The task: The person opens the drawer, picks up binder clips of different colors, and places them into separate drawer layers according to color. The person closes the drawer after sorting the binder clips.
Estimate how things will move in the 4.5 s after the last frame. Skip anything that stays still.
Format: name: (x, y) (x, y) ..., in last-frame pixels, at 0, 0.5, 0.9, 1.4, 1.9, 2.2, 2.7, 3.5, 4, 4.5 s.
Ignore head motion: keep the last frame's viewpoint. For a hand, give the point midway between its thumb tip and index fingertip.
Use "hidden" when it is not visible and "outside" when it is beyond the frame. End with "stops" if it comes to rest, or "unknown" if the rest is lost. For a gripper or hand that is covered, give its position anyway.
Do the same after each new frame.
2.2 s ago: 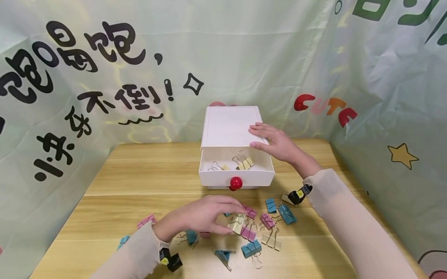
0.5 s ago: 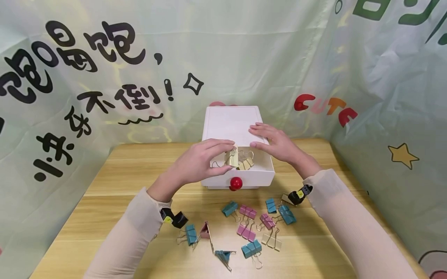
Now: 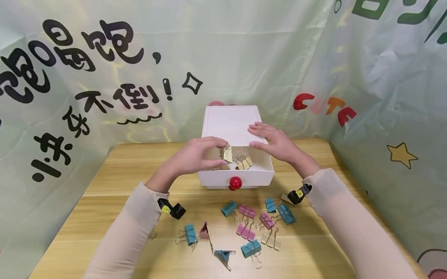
yellow binder clip: (227, 154) (227, 159) (232, 166) stops
left hand: (231, 156) (232, 161) (230, 161) (214, 161) (190, 165) (180, 168) (186, 182) (210, 211) (235, 231) (260, 243)

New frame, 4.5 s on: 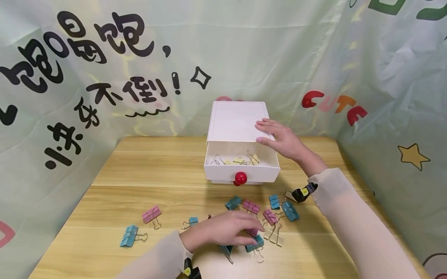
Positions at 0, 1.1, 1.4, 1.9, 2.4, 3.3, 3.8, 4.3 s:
yellow binder clip: (274, 238) (274, 238) (280, 241) (276, 238) (275, 234) (273, 213) (264, 184) (252, 158)
left hand: (264, 239) (292, 246) (289, 249) (283, 243) (284, 237) (276, 216) (266, 186) (253, 162)

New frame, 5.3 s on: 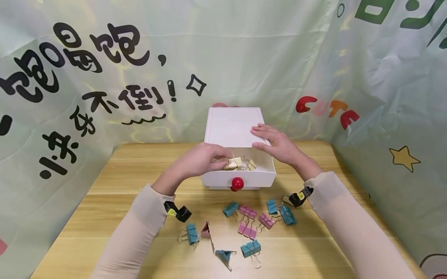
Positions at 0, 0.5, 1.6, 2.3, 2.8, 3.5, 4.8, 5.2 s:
left hand: (234, 161) (226, 145) (227, 135) (226, 140) stops

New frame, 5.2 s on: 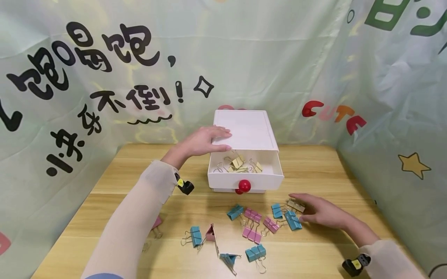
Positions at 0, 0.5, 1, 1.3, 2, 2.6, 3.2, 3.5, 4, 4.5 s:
yellow binder clip: (295, 205) (296, 207) (299, 209) (299, 209) (299, 208) (312, 200) (316, 192) (312, 185) (304, 175) (296, 166)
blue binder clip: (293, 220) (293, 220) (293, 220) (293, 220) (293, 220) (298, 214) (294, 209) stops
right hand: (298, 207) (296, 210) (300, 211) (301, 210) (301, 208) (310, 201) (314, 194) (311, 188) (308, 177) (300, 169)

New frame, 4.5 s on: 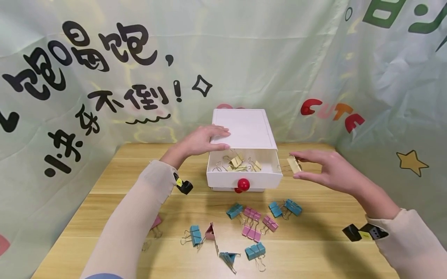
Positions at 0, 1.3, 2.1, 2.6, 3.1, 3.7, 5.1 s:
yellow binder clip: (294, 165) (260, 162) (265, 167) (265, 167) (265, 167) (265, 167) hidden
white drawer with red knob: (244, 171) (244, 171) (244, 171) (244, 171) (244, 171) (244, 170) (243, 161)
right hand: (298, 167) (262, 164) (262, 176) (256, 193) (252, 193) (248, 188) (247, 168)

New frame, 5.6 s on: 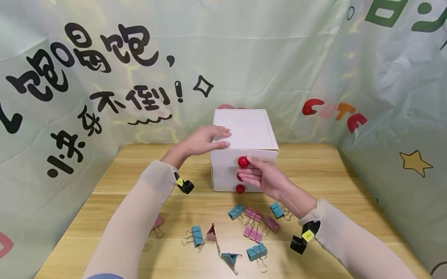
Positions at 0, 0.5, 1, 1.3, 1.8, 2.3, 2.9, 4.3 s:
white drawer with red knob: (241, 174) (241, 174) (241, 174) (241, 174) (242, 174) (242, 177) (243, 184) (244, 186)
right hand: (249, 160) (249, 158) (254, 174) (250, 179) (246, 173) (246, 178) (246, 193) (255, 232)

